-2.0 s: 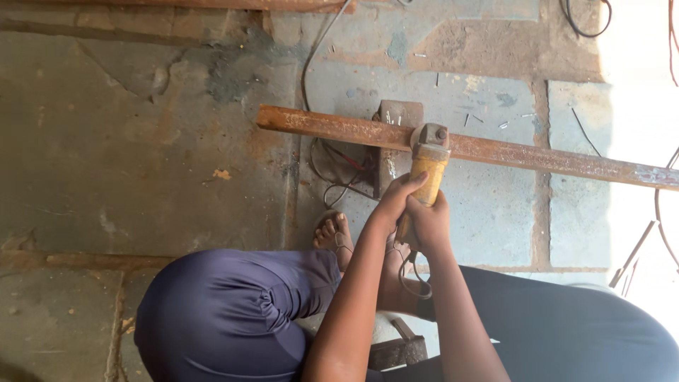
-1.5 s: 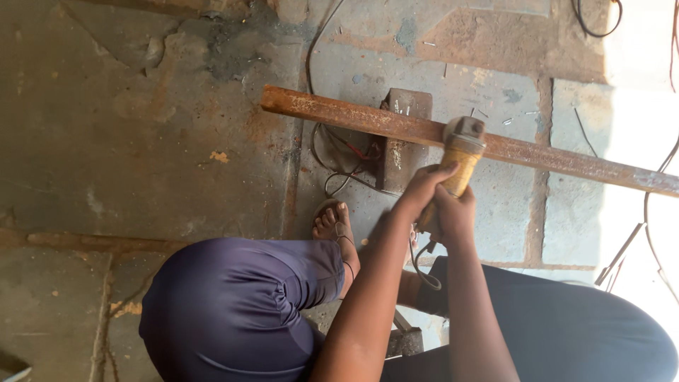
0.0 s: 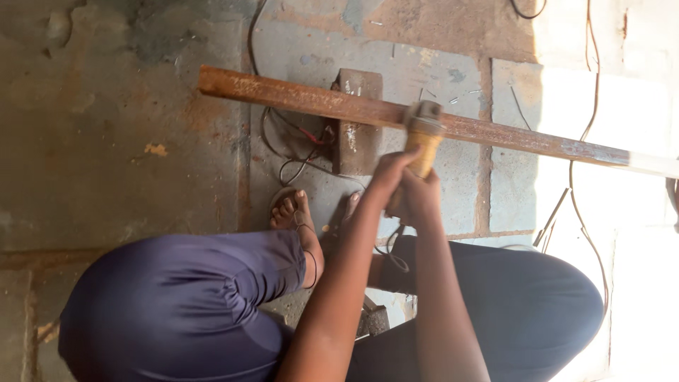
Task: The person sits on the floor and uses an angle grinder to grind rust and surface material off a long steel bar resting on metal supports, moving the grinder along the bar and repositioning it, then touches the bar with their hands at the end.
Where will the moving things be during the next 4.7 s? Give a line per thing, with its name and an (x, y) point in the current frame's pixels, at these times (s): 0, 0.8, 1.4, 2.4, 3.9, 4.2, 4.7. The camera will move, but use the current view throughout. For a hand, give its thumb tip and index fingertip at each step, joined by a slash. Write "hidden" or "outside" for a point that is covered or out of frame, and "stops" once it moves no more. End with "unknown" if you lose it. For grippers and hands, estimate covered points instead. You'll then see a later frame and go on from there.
yellow angle grinder: (420, 154) (438, 158) (389, 143) (461, 152) (449, 165) (407, 160) (437, 162)
left hand: (417, 148)/(421, 159) (433, 152)/(438, 162) (380, 143)/(391, 148) (462, 145)/(459, 154) (445, 163)/(448, 170) (403, 163)/(409, 163) (433, 154)/(435, 161)
right hand: (401, 167)/(405, 165) (418, 170)/(421, 168) (373, 168)/(387, 155) (444, 164)/(446, 164) (432, 182)/(439, 175) (397, 183)/(405, 172) (428, 177)/(432, 175)

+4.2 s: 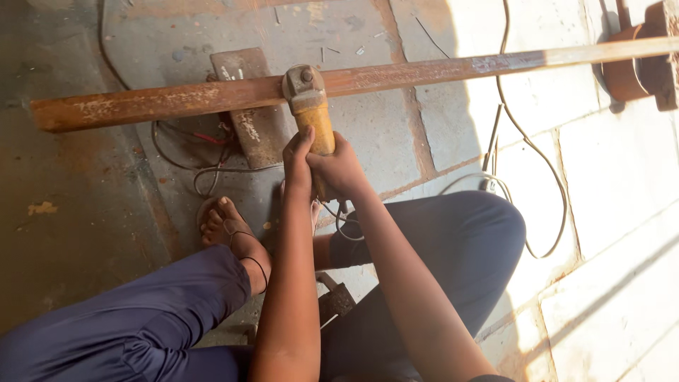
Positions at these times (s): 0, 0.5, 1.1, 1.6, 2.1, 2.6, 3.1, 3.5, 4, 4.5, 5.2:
yellow angle grinder: (314, 127) (347, 120) (293, 130) (279, 129) (181, 144) (196, 129) (266, 113) (152, 147) (277, 120) (199, 147) (180, 157)
left hand: (308, 133)/(319, 130) (338, 113)/(348, 118) (278, 129)/(296, 133) (266, 126)/(288, 130) (160, 137)/(195, 139) (175, 124)/(204, 122) (250, 102)/(268, 112) (131, 148)/(166, 144) (262, 116)/(276, 122) (183, 141)/(209, 145) (163, 152)/(194, 150)
right hand: (310, 157)/(319, 141) (336, 141)/(348, 135) (285, 159)/(302, 146) (264, 157)/(273, 146) (178, 173)/(199, 156) (180, 151)/(197, 143) (250, 132)/(257, 130) (145, 183)/(177, 157) (258, 139)/(262, 145) (185, 175)/(199, 165) (170, 185)/(197, 172)

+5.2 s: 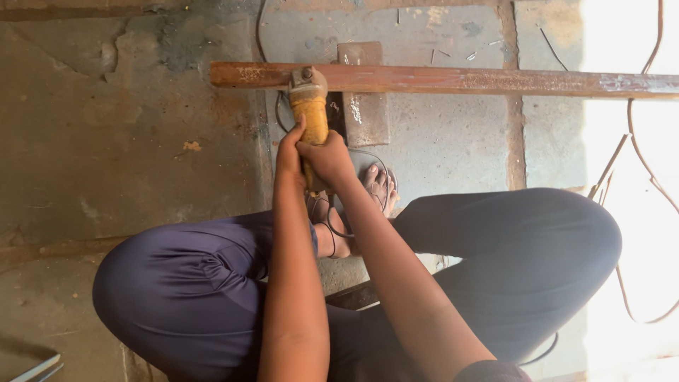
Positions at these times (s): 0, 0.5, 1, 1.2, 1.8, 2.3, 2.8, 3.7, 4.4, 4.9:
yellow angle grinder: (311, 121) (378, 115) (319, 108) (353, 105) (377, 107) (353, 100) (381, 109) (356, 114) (377, 116) (319, 106)
left hand: (301, 114)/(321, 119) (372, 106)/(382, 113) (310, 100)/(329, 105) (346, 97)/(361, 108) (370, 96)/(380, 108) (343, 85)/(362, 94) (373, 98)/(383, 108) (350, 109)/(365, 116) (368, 110)/(378, 113) (309, 102)/(323, 105)
right hand: (299, 142)/(319, 138) (358, 130)/(363, 129) (303, 125)/(320, 120) (334, 120)/(343, 118) (355, 120)/(363, 120) (335, 113)/(348, 117) (361, 125)/(368, 122) (342, 136)/(351, 131) (358, 133)/(367, 126) (303, 127)/(315, 122)

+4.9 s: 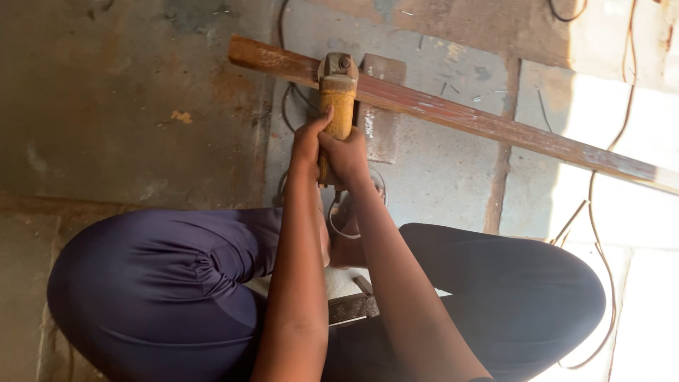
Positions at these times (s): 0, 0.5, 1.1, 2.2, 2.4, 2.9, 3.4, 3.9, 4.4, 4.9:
yellow angle grinder: (336, 112) (272, 93) (328, 101) (275, 106) (268, 101) (274, 103) (272, 111) (281, 109) (249, 103) (236, 95)
left hand: (328, 106)/(339, 112) (257, 83)/(281, 89) (321, 94)/(333, 103) (274, 87)/(277, 108) (271, 80)/(259, 109) (274, 86)/(277, 109) (269, 94)/(275, 116) (282, 89)/(284, 112) (246, 81)/(258, 98) (230, 73)/(244, 90)
right hand: (318, 129)/(329, 126) (252, 112)/(279, 104) (307, 117)/(313, 118) (269, 111)/(270, 129) (265, 108)/(267, 130) (268, 112)/(269, 128) (265, 117)/(271, 132) (273, 117)/(275, 130) (245, 110)/(254, 122) (231, 103)/(241, 118)

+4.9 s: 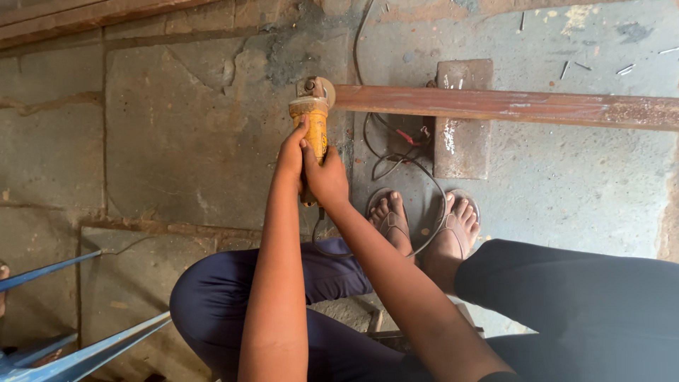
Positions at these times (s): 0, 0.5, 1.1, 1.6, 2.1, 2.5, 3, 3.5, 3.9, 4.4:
yellow angle grinder: (312, 135) (319, 136) (336, 138) (354, 139) (396, 142) (434, 141) (346, 138) (450, 136) (358, 145) (518, 155)
left hand: (303, 118)/(321, 127) (311, 117)/(328, 128) (330, 122)/(343, 136) (354, 123)/(357, 146) (398, 125)/(407, 136) (440, 120)/(440, 142) (342, 113)/(356, 134) (458, 110)/(454, 133) (357, 124)/(372, 139) (534, 134)/(504, 157)
right hand: (305, 144)/(320, 153) (312, 145)/(329, 152) (327, 149)/(340, 158) (346, 146)/(351, 154) (389, 149)/(387, 160) (429, 145)/(423, 158) (338, 138)/(351, 152) (444, 141)/(433, 150) (355, 153)/(367, 162) (519, 162)/(499, 173)

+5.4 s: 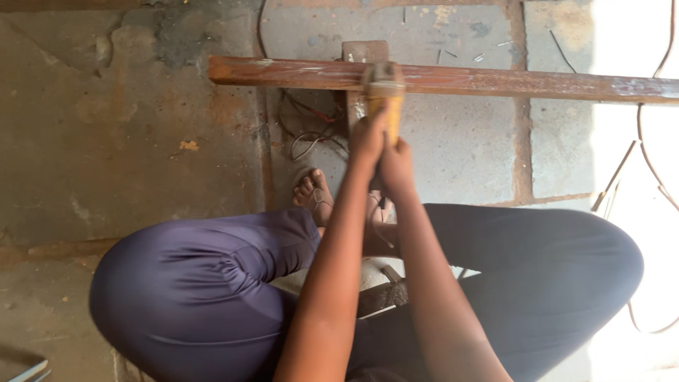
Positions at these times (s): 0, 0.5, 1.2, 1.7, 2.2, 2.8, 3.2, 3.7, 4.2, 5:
yellow angle grinder: (386, 118) (386, 119) (435, 114) (355, 110) (265, 114) (219, 118) (194, 105) (212, 122) (210, 113) (205, 114)
left hand: (389, 97)/(391, 121) (393, 98)/(392, 123) (444, 87)/(448, 109) (347, 82)/(360, 88) (252, 78)/(278, 97) (242, 118)/(228, 112) (214, 108)/(204, 100) (227, 124)/(221, 121) (225, 114)/(221, 115) (222, 114)/(219, 114)
right hand: (385, 131)/(379, 141) (388, 129)/(379, 140) (436, 120)/(426, 133) (354, 127)/(351, 126) (261, 143)/(265, 122) (214, 149)/(220, 135) (183, 144)/(193, 124) (195, 154)/(207, 144) stops

